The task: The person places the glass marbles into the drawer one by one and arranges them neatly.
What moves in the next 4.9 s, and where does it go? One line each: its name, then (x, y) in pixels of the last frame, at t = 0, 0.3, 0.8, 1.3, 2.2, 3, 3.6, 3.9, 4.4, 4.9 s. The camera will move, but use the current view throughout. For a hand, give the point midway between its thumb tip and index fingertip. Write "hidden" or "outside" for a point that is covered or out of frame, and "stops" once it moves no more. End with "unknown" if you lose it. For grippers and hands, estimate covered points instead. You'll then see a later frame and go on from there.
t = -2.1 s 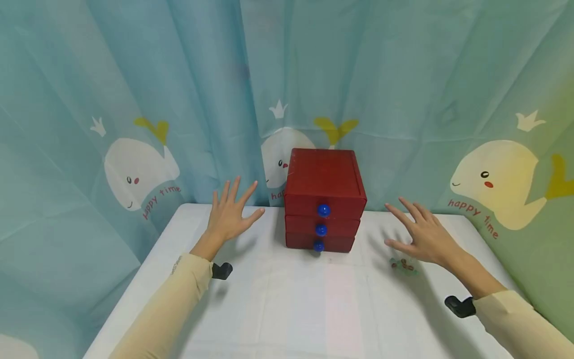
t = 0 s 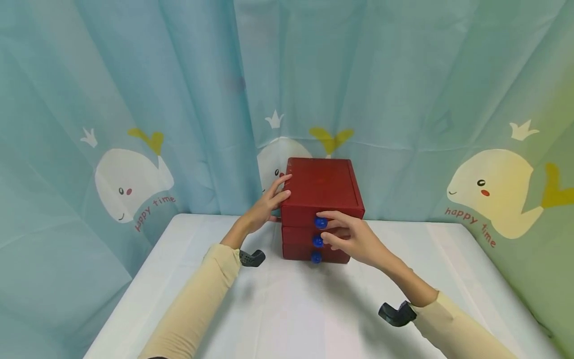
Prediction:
red drawer with blue knob: (322, 216) (322, 216) (321, 216) (322, 218) (323, 233) (325, 245) stops
right hand: (321, 229) (319, 228) (319, 226) (320, 228) (323, 259) (327, 290) (325, 298) stops

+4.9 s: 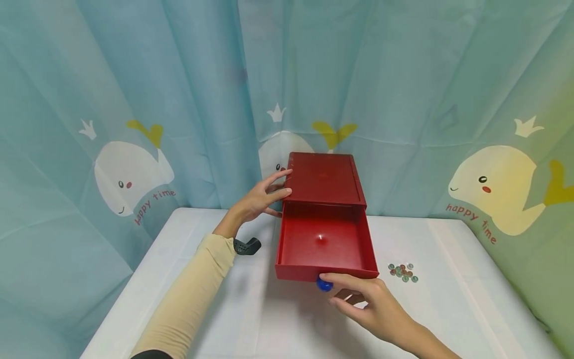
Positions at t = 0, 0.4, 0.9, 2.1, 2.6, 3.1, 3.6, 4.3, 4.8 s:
right hand: (328, 293) (340, 304) (378, 304) (419, 265) (419, 267) (419, 274) (416, 279) stops

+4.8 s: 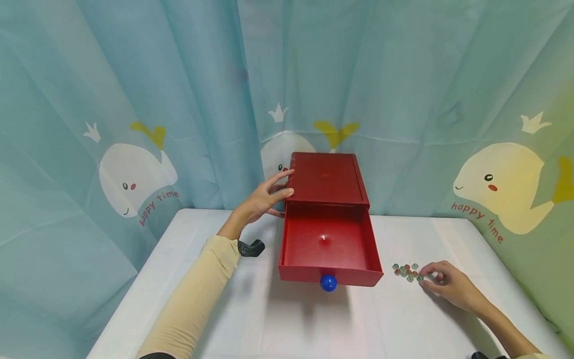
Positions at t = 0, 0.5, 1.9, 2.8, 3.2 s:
greenish glass marble: (420, 277) (422, 278) (433, 211) (415, 185) (384, 183)
right hand: (421, 282) (426, 282) (435, 217) (419, 190) (388, 188)

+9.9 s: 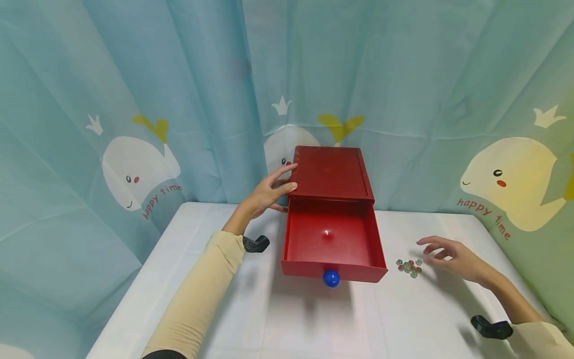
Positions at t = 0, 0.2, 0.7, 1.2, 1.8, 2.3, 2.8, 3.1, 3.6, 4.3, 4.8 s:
clear glass marble: (419, 262) (419, 262) (419, 262) (419, 262) (419, 261) (419, 262) (420, 260) (425, 256) (434, 240) (440, 222) (447, 207)
right hand: (423, 253) (422, 258) (420, 263) (419, 265) (420, 265) (420, 266) (421, 264) (426, 260) (437, 246) (444, 228) (450, 213)

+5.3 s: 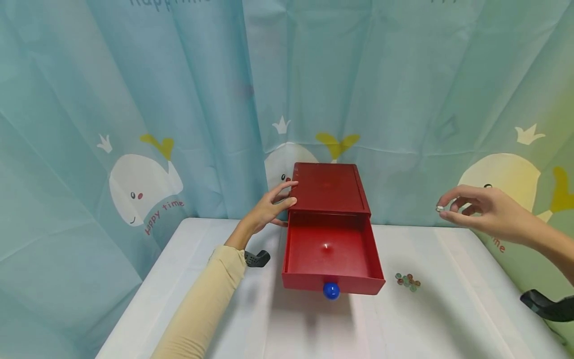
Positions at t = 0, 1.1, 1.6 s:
clear glass marble: (439, 208) (395, 201) (362, 200)
right hand: (445, 214) (399, 207) (366, 205)

